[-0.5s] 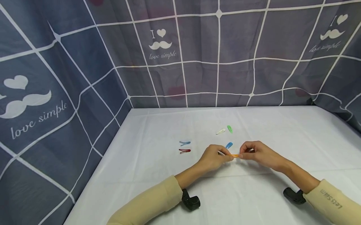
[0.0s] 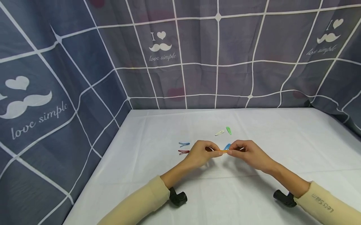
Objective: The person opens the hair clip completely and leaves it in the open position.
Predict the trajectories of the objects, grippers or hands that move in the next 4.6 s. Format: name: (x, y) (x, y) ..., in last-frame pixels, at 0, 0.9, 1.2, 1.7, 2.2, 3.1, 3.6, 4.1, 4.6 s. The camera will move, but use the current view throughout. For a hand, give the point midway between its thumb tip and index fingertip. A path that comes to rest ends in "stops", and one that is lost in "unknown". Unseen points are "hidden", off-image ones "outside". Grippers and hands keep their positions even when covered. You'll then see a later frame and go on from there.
orange hair clip: (225, 151) (212, 148) (210, 146) (208, 145) (207, 145) (207, 146) (206, 146) (203, 145) (201, 143)
left hand: (222, 155) (210, 151) (208, 149) (205, 148) (205, 148) (204, 149) (202, 149) (198, 148) (196, 146)
right hand: (228, 155) (215, 151) (213, 149) (212, 149) (211, 149) (209, 150) (208, 150) (205, 149) (204, 146)

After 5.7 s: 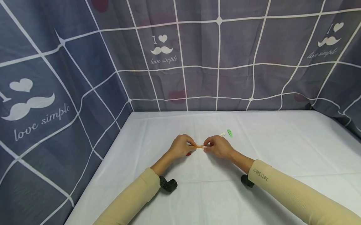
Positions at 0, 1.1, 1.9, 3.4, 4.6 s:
left hand: (195, 149) (196, 149) (207, 142) (228, 152) (226, 156)
right hand: (204, 149) (204, 150) (216, 142) (231, 147) (233, 153)

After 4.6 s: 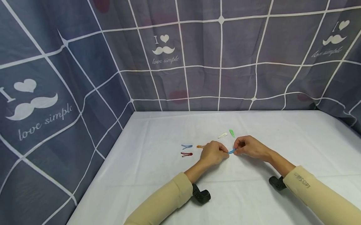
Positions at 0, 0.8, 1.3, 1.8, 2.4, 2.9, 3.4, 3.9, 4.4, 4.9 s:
bright blue hair clip: (231, 152) (231, 153) (231, 152) (226, 150) (211, 151) (207, 151) stops
left hand: (227, 156) (227, 157) (229, 156) (223, 154) (209, 154) (204, 153) stops
right hand: (235, 153) (234, 155) (235, 154) (228, 152) (214, 155) (209, 154) stops

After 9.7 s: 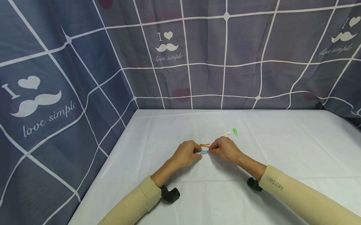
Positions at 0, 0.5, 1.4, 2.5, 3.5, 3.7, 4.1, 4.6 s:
left hand: (200, 155) (200, 155) (200, 155) (200, 155) (202, 150) (205, 146) (216, 138) (223, 134)
right hand: (209, 153) (210, 153) (210, 154) (210, 154) (212, 152) (215, 148) (223, 140) (228, 130)

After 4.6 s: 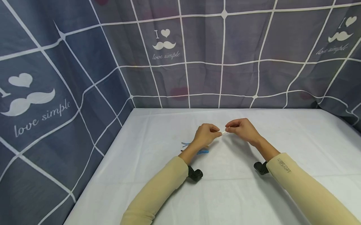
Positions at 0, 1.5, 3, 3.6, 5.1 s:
cream hair clip: (223, 133) (223, 132) (222, 134) (222, 135) (210, 146)
left hand: (220, 133) (220, 135) (219, 135) (218, 136) (206, 148)
right hand: (226, 129) (227, 132) (226, 137) (226, 137) (213, 149)

